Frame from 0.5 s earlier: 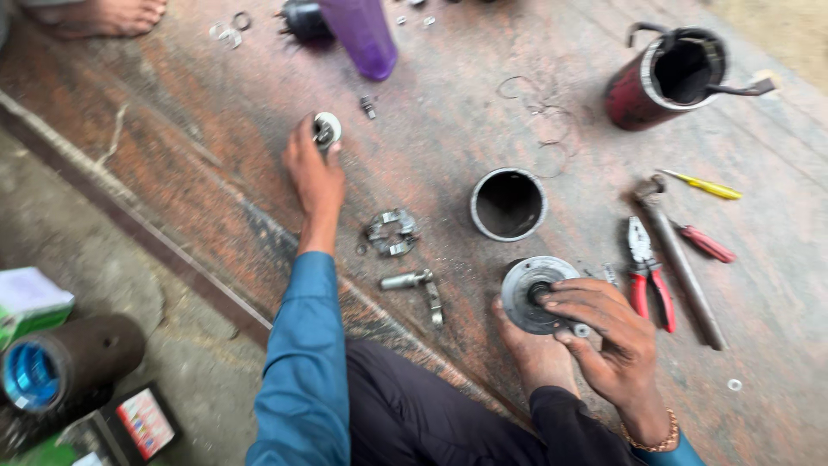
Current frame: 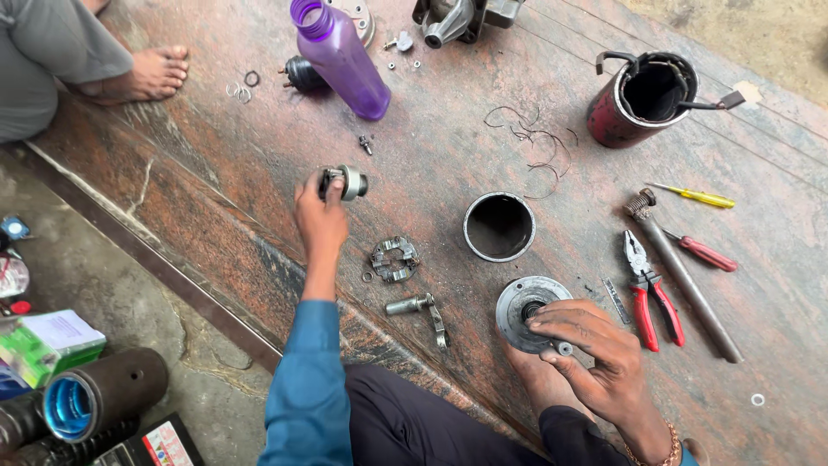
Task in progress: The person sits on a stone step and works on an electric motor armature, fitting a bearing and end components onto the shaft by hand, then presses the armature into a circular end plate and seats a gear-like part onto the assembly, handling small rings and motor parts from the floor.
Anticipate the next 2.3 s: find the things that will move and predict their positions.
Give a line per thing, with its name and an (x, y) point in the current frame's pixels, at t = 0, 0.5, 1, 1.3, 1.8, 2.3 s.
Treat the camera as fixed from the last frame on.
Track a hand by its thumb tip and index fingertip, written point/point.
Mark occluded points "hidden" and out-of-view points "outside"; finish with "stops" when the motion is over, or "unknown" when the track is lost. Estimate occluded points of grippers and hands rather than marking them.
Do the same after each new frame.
metal starter pinion drive gear: (344, 184) (418, 234) (494, 307) (544, 335) (539, 330) (541, 329)
left hand: (340, 185)/(328, 175) (384, 223)/(402, 221) (473, 313)/(483, 272) (560, 372)/(545, 307) (544, 358)/(548, 308) (551, 360)/(539, 308)
right hand: (540, 352)/(538, 325) (541, 351)/(537, 321) (528, 344)/(528, 311) (531, 342)/(531, 311) (527, 364)/(554, 278) (528, 381)/(550, 290)

